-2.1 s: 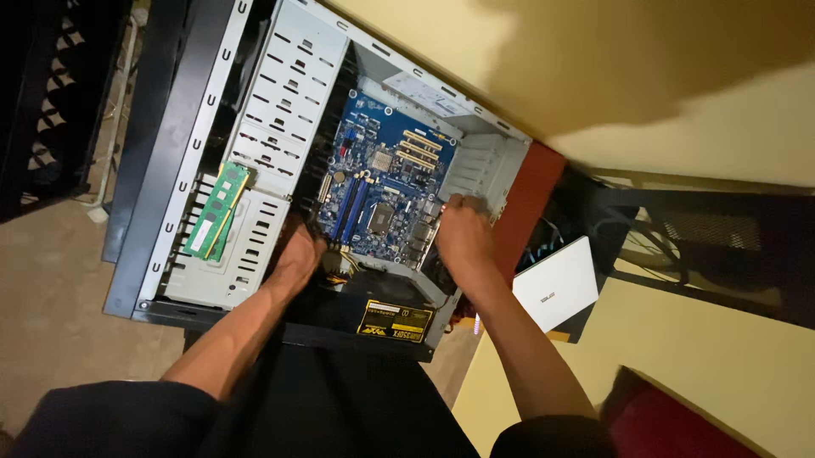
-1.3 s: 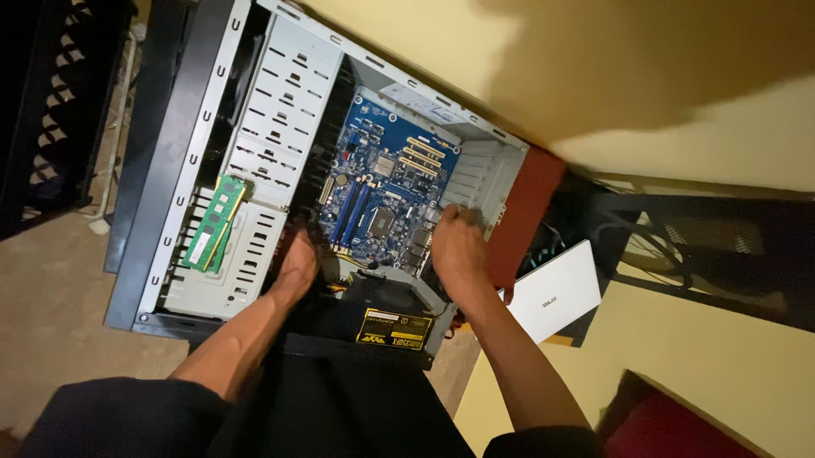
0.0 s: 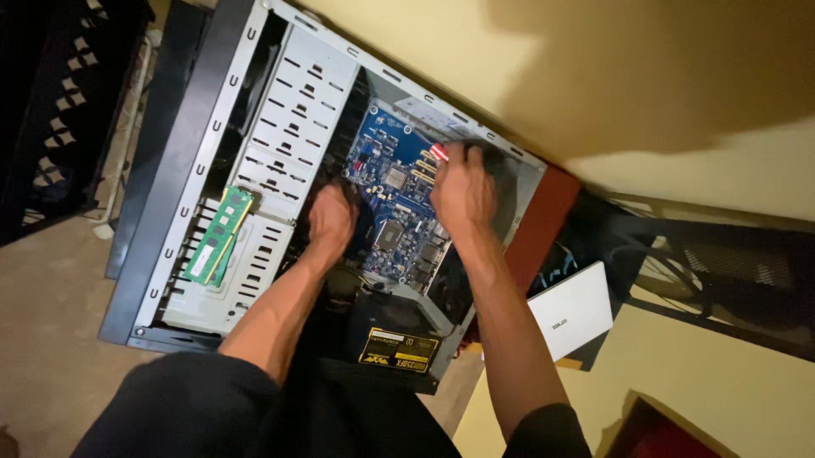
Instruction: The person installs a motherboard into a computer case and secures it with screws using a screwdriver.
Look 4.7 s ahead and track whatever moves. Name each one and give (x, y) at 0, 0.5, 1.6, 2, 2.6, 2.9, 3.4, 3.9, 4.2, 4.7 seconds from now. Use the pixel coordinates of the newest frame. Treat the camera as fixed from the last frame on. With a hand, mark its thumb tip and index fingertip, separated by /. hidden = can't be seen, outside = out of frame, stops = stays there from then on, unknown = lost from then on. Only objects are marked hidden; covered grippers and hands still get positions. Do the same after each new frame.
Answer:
screwdriver with red-and-white striped handle: (438, 151) (437, 154) (433, 149) (431, 144) (428, 147) (428, 144) (424, 147) (422, 147) (434, 161) (417, 133)
left hand: (363, 206)/(347, 209) (357, 213)/(355, 202) (357, 216)/(358, 210) (361, 222)/(362, 220) (354, 216)/(355, 217) (359, 216)/(359, 207) (358, 196)/(360, 196) (358, 212)/(360, 218) (357, 200)/(358, 200) (352, 194)/(353, 185)
right hand: (440, 167)/(446, 154) (443, 165)/(446, 153) (439, 162)/(443, 147) (438, 159)/(439, 142) (435, 162)/(436, 144) (437, 162)/(436, 146) (422, 144)/(447, 143) (428, 165)/(435, 147) (426, 185)/(451, 156) (412, 137)/(436, 135)

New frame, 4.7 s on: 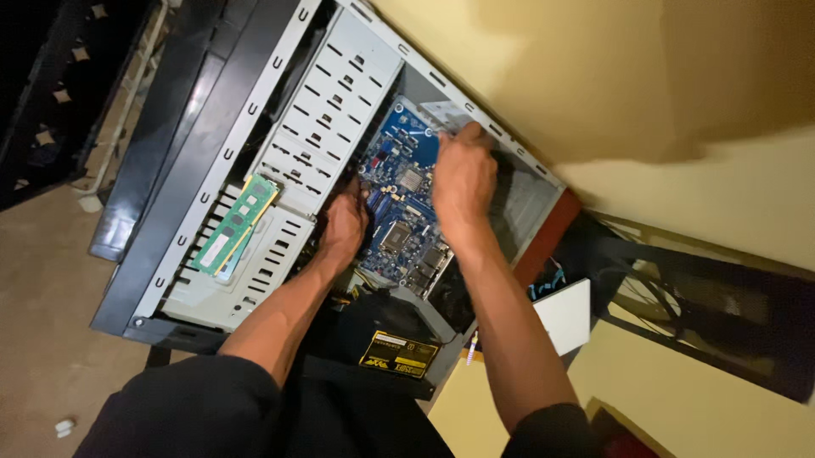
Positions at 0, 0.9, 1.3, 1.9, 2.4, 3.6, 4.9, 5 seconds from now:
left hand: (363, 189)/(363, 179) (366, 203)/(357, 205) (361, 205)/(344, 215) (336, 235)/(358, 215) (339, 238)/(361, 219) (363, 233)/(352, 228) stops
right hand: (438, 140)/(464, 140) (450, 155)/(478, 132) (445, 153)/(449, 140) (451, 164)/(452, 152) (450, 158)/(461, 148) (448, 155)/(458, 150) (449, 151)/(458, 146) (449, 153)/(451, 151)

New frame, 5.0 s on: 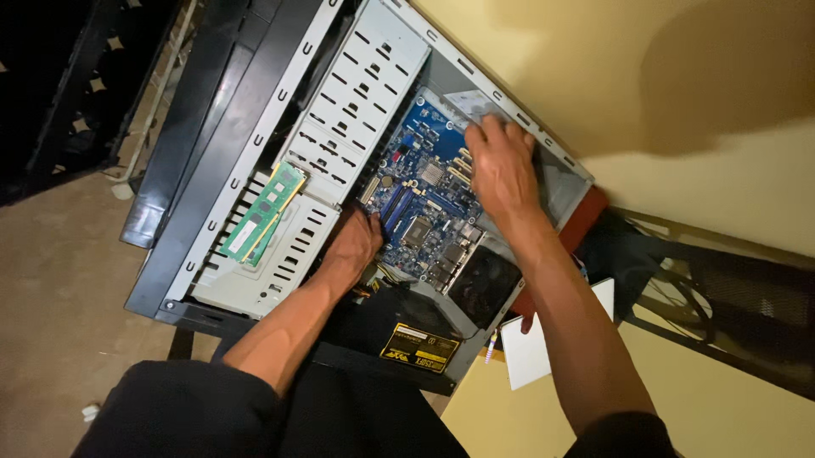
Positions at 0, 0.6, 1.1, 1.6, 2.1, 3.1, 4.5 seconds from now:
screwdriver with red-and-white striped handle: (467, 132) (467, 137) (467, 137) (480, 144) (521, 218) (521, 298) (486, 416)
left hand: (381, 222)/(373, 216) (377, 225)/(372, 215) (382, 227)/(377, 219) (375, 229)/(373, 221) (451, 186)/(450, 171) (500, 263)/(498, 259) (465, 421)/(467, 415)
right hand: (472, 147)/(475, 144) (466, 173)/(466, 157) (468, 166)/(473, 150) (474, 148)/(497, 140) (533, 232)/(543, 227) (538, 311)/(539, 309) (471, 411)/(486, 399)

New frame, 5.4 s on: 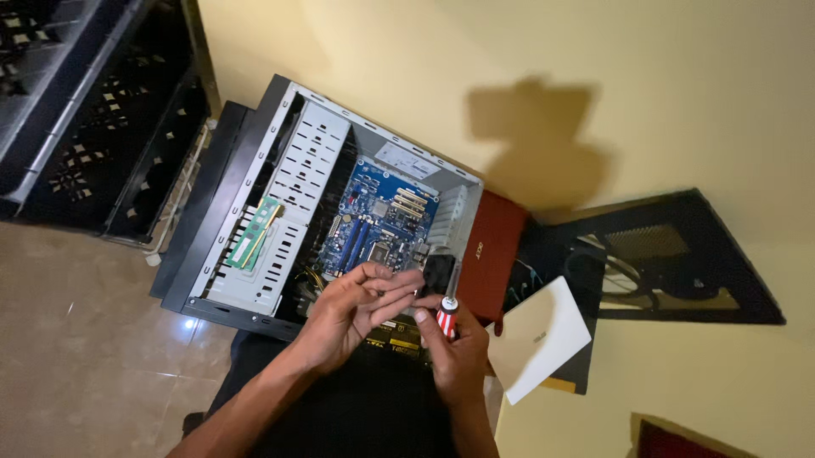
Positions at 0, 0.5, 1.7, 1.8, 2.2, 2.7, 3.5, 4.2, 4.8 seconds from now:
screwdriver with red-and-white striped handle: (447, 312) (473, 386) (467, 353) (457, 350) (460, 354) (502, 356) (509, 397) (526, 365) (459, 346)
round CPU cooler: hidden (436, 346) (436, 346) (436, 346) (438, 353) (473, 348) stops
small metal screw: hidden hidden hidden hidden hidden hidden hidden (482, 308) (421, 285)
left hand: (380, 293)/(393, 277) (370, 286)/(369, 283) (358, 339)/(364, 333) (367, 341)/(372, 333) (375, 366)/(377, 379) (433, 331)/(423, 333) (446, 323)/(433, 329) (479, 303)/(481, 309) (415, 285)/(422, 287)
right hand: (421, 312)/(418, 305) (462, 386)/(462, 387) (457, 347)/(461, 341) (446, 347)/(449, 336) (452, 353)/(453, 350) (493, 344)/(501, 346) (499, 381)/(503, 381) (522, 377)/(532, 354) (454, 361)/(465, 333)

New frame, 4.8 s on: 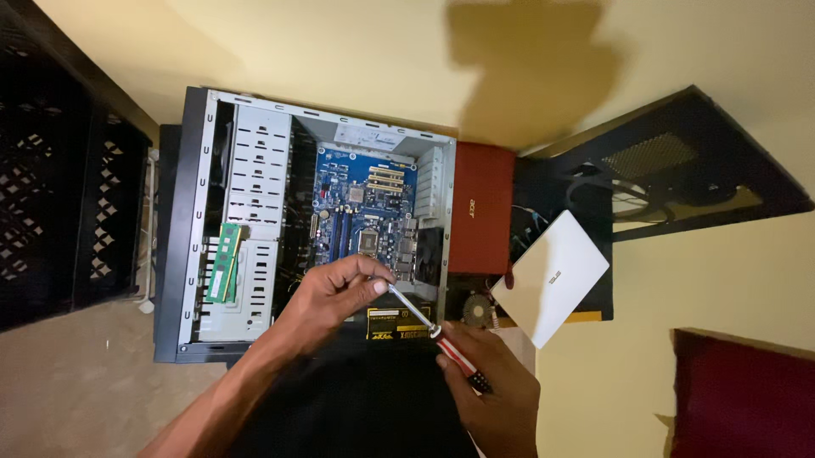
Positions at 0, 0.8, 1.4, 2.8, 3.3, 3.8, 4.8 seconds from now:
screwdriver with red-and-white striped handle: (443, 341) (411, 248) (376, 149) (355, 145) (358, 151) (360, 150) (364, 152)
small metal screw: (388, 285) (384, 209) (342, 137) (331, 138) (331, 143) (330, 148) (339, 154)
left hand: (382, 287)/(393, 284) (334, 214)/(322, 212) (333, 230)/(321, 227) (342, 244)/(329, 233) (341, 238)/(328, 229) (333, 245)/(319, 226) (340, 234)/(340, 234)
right hand: (442, 357)/(445, 327) (420, 262)/(420, 251) (375, 156)/(374, 147) (375, 166)/(353, 143) (365, 168)/(361, 147) (358, 153)/(368, 139) (362, 140)/(384, 146)

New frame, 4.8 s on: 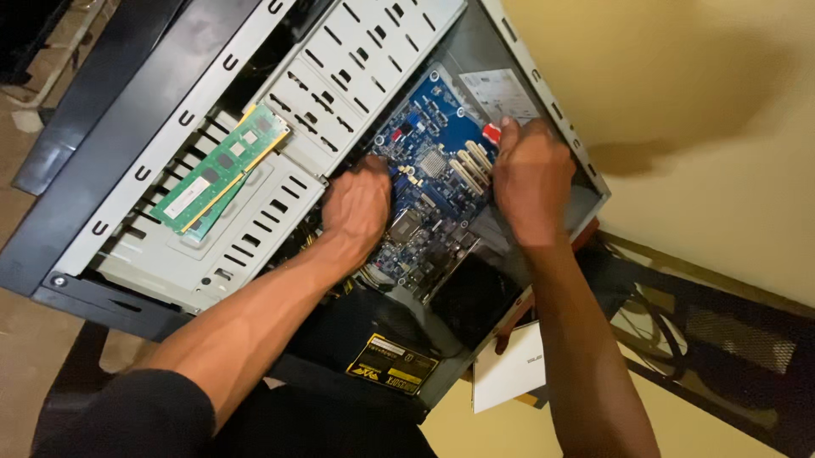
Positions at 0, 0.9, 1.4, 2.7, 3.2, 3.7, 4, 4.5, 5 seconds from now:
screwdriver with red-and-white striped handle: (493, 134) (487, 141) (488, 128) (497, 129) (494, 131) (567, 214) (514, 313) (516, 339) (506, 345)
left hand: (364, 188)/(363, 186) (373, 190)/(374, 185) (368, 185)/(368, 179) (370, 191)/(371, 182) (371, 187)/(374, 182) (382, 173)/(374, 163) (420, 224)/(444, 219) (468, 260)/(473, 272) (453, 267)/(462, 256)
right hand: (507, 119)/(522, 145) (486, 166)/(509, 145) (477, 148)/(511, 114) (508, 125)/(547, 145) (504, 129)/(541, 146) (600, 247)/(610, 253) (548, 340)/(537, 343) (554, 376)/(545, 365) (543, 386)/(534, 370)

